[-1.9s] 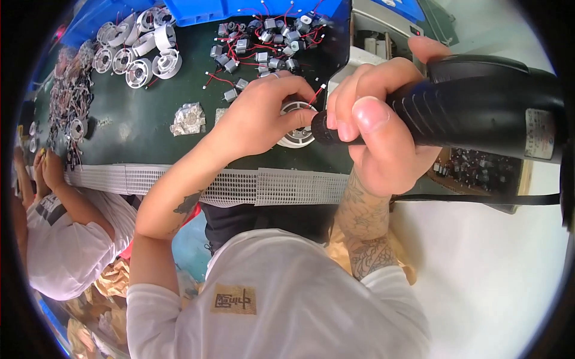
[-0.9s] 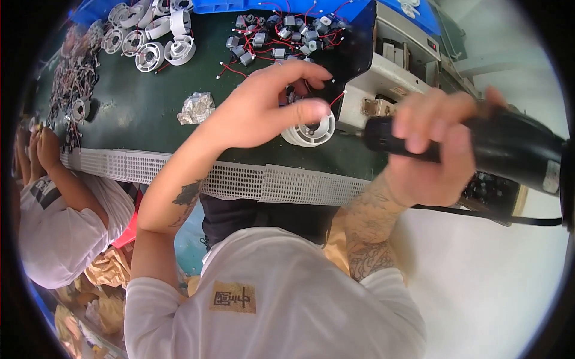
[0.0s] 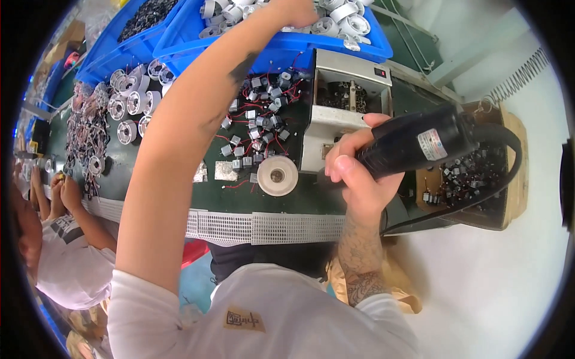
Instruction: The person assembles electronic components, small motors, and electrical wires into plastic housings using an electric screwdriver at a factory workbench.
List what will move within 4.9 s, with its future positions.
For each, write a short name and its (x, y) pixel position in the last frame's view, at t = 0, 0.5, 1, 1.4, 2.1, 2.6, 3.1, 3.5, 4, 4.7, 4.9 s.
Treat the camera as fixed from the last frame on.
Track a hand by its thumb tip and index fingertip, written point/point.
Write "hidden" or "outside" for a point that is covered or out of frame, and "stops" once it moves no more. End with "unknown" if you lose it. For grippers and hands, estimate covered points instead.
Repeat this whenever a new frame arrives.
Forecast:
black electric screwdriver: (409, 144) (428, 163) (421, 152) (414, 145) (441, 160) (437, 158) (435, 171) (392, 151) (369, 150) (418, 158) (411, 164)
round white plastic housing: hidden (287, 144) (280, 174) (279, 173) (284, 172) (281, 173) (285, 174) (284, 173) (288, 174) (155, 96) hidden
small motor with red wires: hidden hidden hidden hidden (280, 174) (282, 174) (283, 175) (282, 174) (284, 176) (156, 92) hidden
left hand: (316, 14)/(310, 0) (286, 160)/(281, 132) (266, 190)/(277, 169) (269, 123)/(291, 114) (284, 181)/(276, 166) (282, 165)/(272, 158) (287, 167)/(277, 160) (286, 166)/(280, 149) (286, 166)/(282, 152) (153, 81)/(150, 81) (179, 32)/(173, 25)
right hand: (338, 158)/(365, 114) (357, 173)/(390, 118) (353, 163)/(380, 113) (350, 155)/(375, 110) (383, 153)/(414, 111) (385, 145)/(418, 112) (365, 166)/(404, 101) (324, 169)/(360, 95) (313, 174)/(340, 102) (362, 172)/(398, 120) (336, 178)/(371, 126)

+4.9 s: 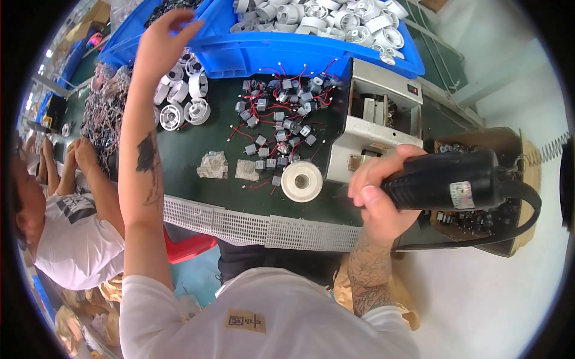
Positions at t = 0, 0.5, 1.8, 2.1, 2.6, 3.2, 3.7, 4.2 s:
black electric screwdriver: (436, 181) (419, 162) (434, 170) (432, 170) (435, 166) (467, 183) (457, 182) (431, 168)
small motor with red wires: hidden hidden (253, 72) (301, 164) (302, 172) (304, 182) stops
left hand: (208, 23)/(201, 15) (282, 19)/(281, 11) (256, 76)/(264, 64) (294, 171)/(302, 148) (293, 188)/(313, 183) (298, 181)/(320, 171) (300, 178)/(297, 154) (307, 175)/(309, 159)
right hand: (362, 189)/(400, 140) (347, 175)/(377, 134) (366, 178)/(395, 131) (368, 176)/(396, 129) (369, 173)/(396, 131) (422, 164)/(454, 130) (404, 168)/(440, 134) (346, 171)/(382, 120)

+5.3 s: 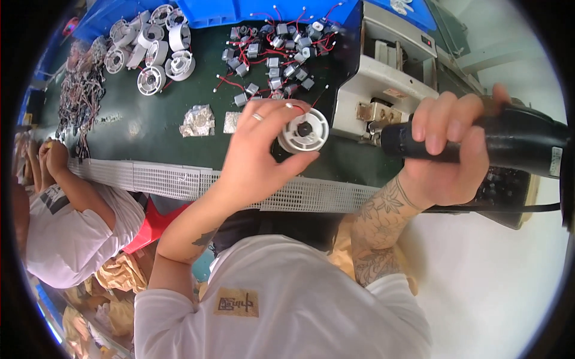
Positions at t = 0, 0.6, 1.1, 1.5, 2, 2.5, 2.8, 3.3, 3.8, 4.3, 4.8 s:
black electric screwdriver: (490, 142) (459, 119) (457, 114) (469, 126) (463, 119) (466, 116) (465, 116) (467, 115) (467, 114) (490, 151) (483, 142)
small motor with red wires: hidden hidden hidden hidden hidden (264, 40) outside (248, 17) (307, 137) (305, 135) (305, 133)
left hand: (300, 145)/(289, 100) outside outside (308, 121)/(310, 104) (291, 76)/(281, 66) (266, 40)/(260, 33) (263, 19)/(262, 6) (266, 25)/(244, 9) (297, 144)/(315, 125) (295, 119)/(290, 90) (301, 131)/(292, 108)
right hand: (471, 138)/(494, 71) (386, 118)/(422, 75) (390, 106)/(419, 71) (402, 117)/(431, 76) (402, 112)/(425, 73) (400, 111)/(427, 70) (402, 110)/(428, 71) (398, 105)/(426, 72) (405, 106)/(429, 69) (447, 123)/(479, 92) (420, 118)/(456, 90)

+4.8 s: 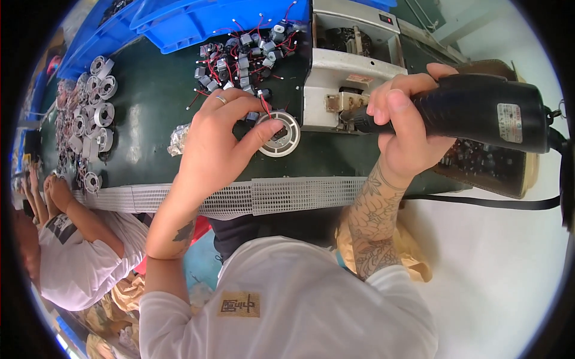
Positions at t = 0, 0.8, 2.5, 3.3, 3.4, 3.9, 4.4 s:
black electric screwdriver: (463, 109) (419, 77) (433, 105) (437, 104) (437, 106) (435, 101) (439, 95)
round white plastic housing: (278, 134) (277, 133) hidden (142, 51) stops
round white plastic housing: hidden hidden hidden (263, 42) (273, 123) (277, 134) (277, 134)
left hand: (276, 132)/(264, 111) (278, 129)/(272, 114) outside (261, 33)/(258, 20) (274, 106)/(275, 90) (234, 97)/(227, 91) (240, 90)/(241, 81)
right hand: (386, 96)/(423, 59) (311, 101)/(340, 14) (350, 119)/(387, 59) (355, 114)/(387, 61) (355, 118)/(388, 62) (361, 114)/(384, 56) (361, 106)/(391, 55)

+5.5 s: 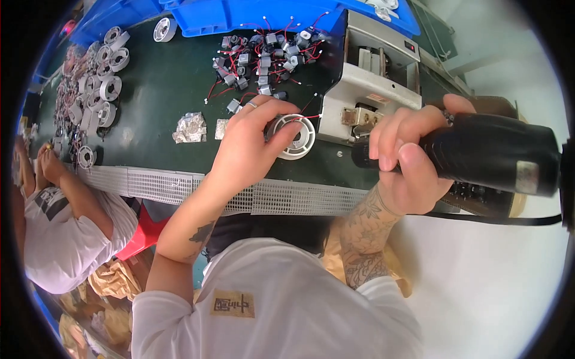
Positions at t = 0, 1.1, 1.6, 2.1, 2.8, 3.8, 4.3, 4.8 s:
black electric screwdriver: (472, 153) (419, 100) (456, 134) (426, 112) (448, 126) (450, 118) (455, 117) (478, 149)
round white plastic housing: (292, 136) (292, 135) (142, 56) (136, 34) stops
small motor with red wires: (295, 136) (292, 136) (142, 56) hidden hidden hidden hidden hidden
left hand: (294, 127)/(291, 113) (296, 129)/(295, 112) (133, 43)/(130, 44) outside (290, 128)/(291, 114) (284, 103)/(283, 99) (302, 115)/(302, 109) (278, 120)/(277, 116)
right hand: (389, 128)/(423, 80) (321, 111)/(360, 49) (390, 133)/(428, 84) (351, 117)/(381, 78) (377, 127)/(407, 78) (378, 117)/(406, 74) (390, 117)/(415, 74) (428, 123)/(458, 93)

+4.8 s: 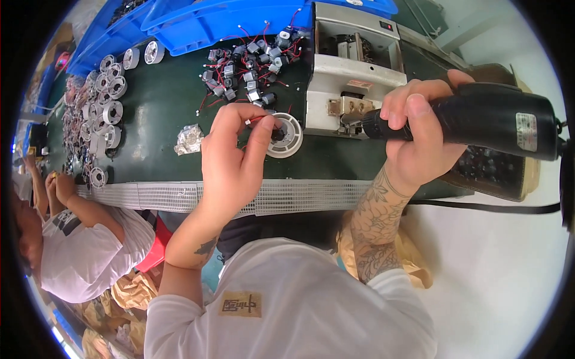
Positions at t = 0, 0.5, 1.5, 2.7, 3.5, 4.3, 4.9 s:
black electric screwdriver: (472, 118) (458, 110) (437, 87) (403, 78) (394, 79) (404, 82) (406, 87)
left hand: (264, 121)/(263, 117) (267, 123)/(253, 113) (281, 130)/(281, 111) (284, 137)/(285, 116) (299, 142)/(292, 129) (316, 134)/(309, 127) (321, 138)/(313, 129)
right hand: (408, 99)/(440, 61) (386, 95)/(420, 62) (345, 94)/(379, 13) (328, 78)/(358, 5) (337, 92)/(366, 13) (375, 61)/(385, 21) (376, 68)/(392, 26)

